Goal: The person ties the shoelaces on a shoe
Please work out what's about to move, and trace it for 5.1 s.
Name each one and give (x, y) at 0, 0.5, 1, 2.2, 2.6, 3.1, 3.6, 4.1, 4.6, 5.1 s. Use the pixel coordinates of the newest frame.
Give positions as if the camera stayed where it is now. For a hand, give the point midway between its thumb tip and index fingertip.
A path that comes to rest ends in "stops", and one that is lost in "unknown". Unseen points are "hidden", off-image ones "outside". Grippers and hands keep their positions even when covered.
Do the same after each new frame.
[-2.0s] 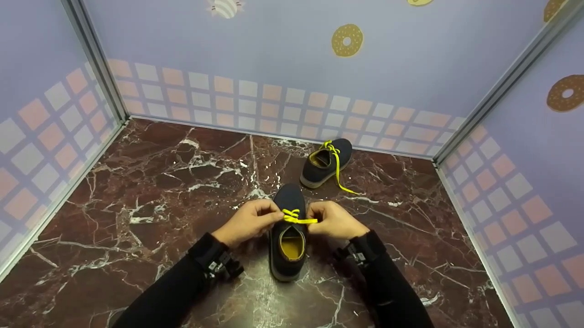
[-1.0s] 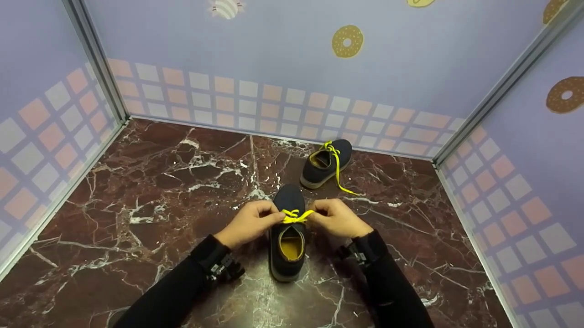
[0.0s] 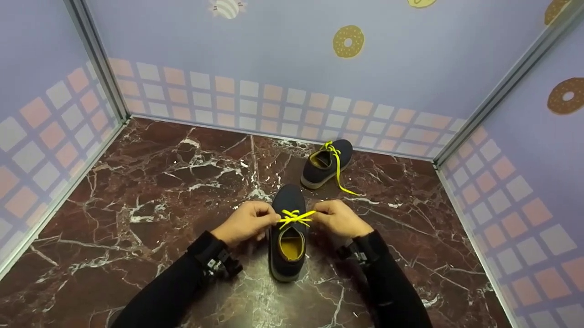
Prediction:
dark sneaker with yellow laces: (288, 233) (288, 233) (288, 233) (288, 233) (288, 233) (289, 231) (280, 222) (256, 201) (233, 186) (216, 176)
left hand: (274, 219) (275, 214) (269, 204) (274, 239) (271, 237) (270, 235) (263, 222) (239, 200) (214, 185) (195, 176)
right hand: (311, 216) (309, 217) (309, 220) (302, 238) (303, 237) (303, 233) (293, 219) (266, 197) (245, 182) (225, 173)

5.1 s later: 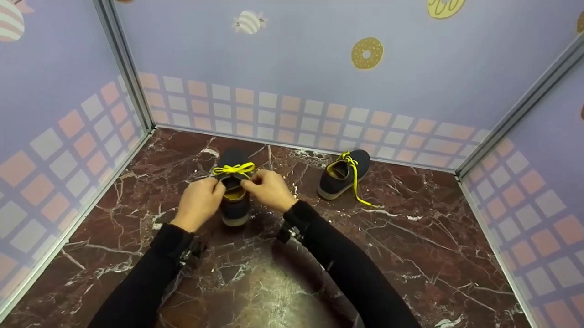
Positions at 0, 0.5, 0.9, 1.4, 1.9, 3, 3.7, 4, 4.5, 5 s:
dark sneaker with yellow laces: (235, 186) (223, 174) (207, 166) (192, 159) (182, 157) (175, 155) (178, 159) stops
left hand: (215, 186) (198, 177) (184, 170) (166, 165) (154, 166) (151, 165) (158, 148) (185, 149) (217, 158) (238, 164)
right hand: (243, 183) (226, 176) (215, 176) (201, 183) (187, 182) (181, 179) (223, 169) (251, 168) (302, 171) (346, 174)

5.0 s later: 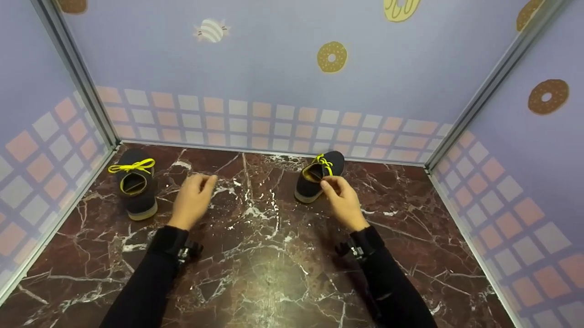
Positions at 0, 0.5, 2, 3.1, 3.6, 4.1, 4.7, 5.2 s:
dark sneaker with yellow laces: (319, 176) (319, 176) (321, 176) (318, 181) (304, 192) (293, 204) (282, 223) (283, 232)
left hand: (211, 175) (255, 184) (300, 178) (298, 180) (291, 188) (280, 202) (268, 225) (269, 236)
right hand: (320, 177) (321, 180) (317, 179) (321, 183) (311, 195) (301, 209) (294, 231) (297, 243)

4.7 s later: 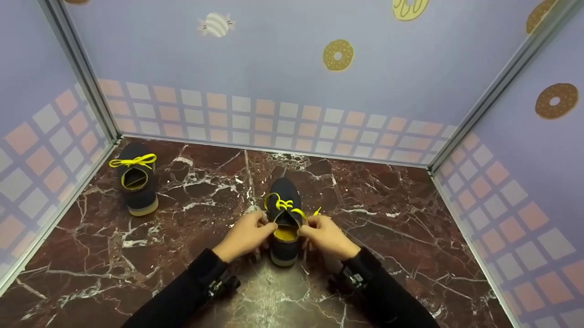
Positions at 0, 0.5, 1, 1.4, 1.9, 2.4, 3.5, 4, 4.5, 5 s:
dark sneaker with yellow laces: (285, 222) (285, 232) (286, 242) (287, 249) (287, 257) stops
left hand: (270, 223) (271, 235) (272, 248) (271, 254) (271, 261) (274, 260) (279, 235) (275, 224) (269, 216) (264, 211)
right hand: (296, 230) (299, 243) (302, 256) (303, 263) (304, 271) (304, 269) (301, 249) (305, 233) (314, 222) (322, 214)

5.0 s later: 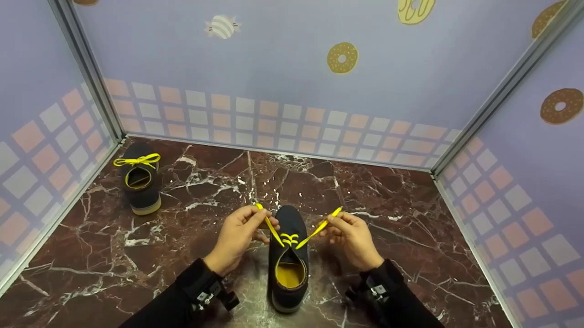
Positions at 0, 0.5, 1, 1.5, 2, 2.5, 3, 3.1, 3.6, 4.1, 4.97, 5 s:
left hand: (266, 212) (258, 204) (254, 198) (264, 193) (274, 194) (285, 200) (291, 205) (292, 207) (299, 213) stops
right hand: (324, 216) (328, 210) (328, 206) (327, 202) (322, 198) (318, 195) (314, 195) (314, 195) (313, 194) (315, 192) stops

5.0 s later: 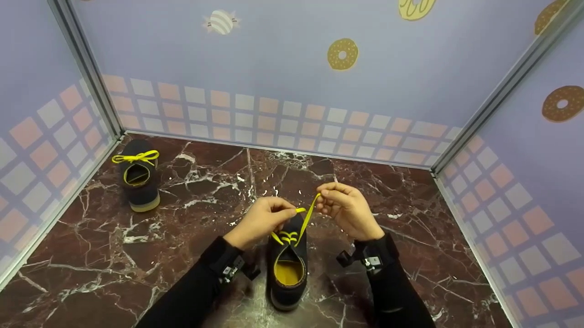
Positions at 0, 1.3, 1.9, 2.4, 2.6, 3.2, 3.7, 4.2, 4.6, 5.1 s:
left hand: (294, 209) (303, 218) (305, 222) (304, 220) (301, 219) (297, 217) stops
right hand: (318, 188) (316, 185) (315, 185) (317, 178) (318, 178) (308, 211) (304, 219) (311, 215) (320, 210) (321, 215)

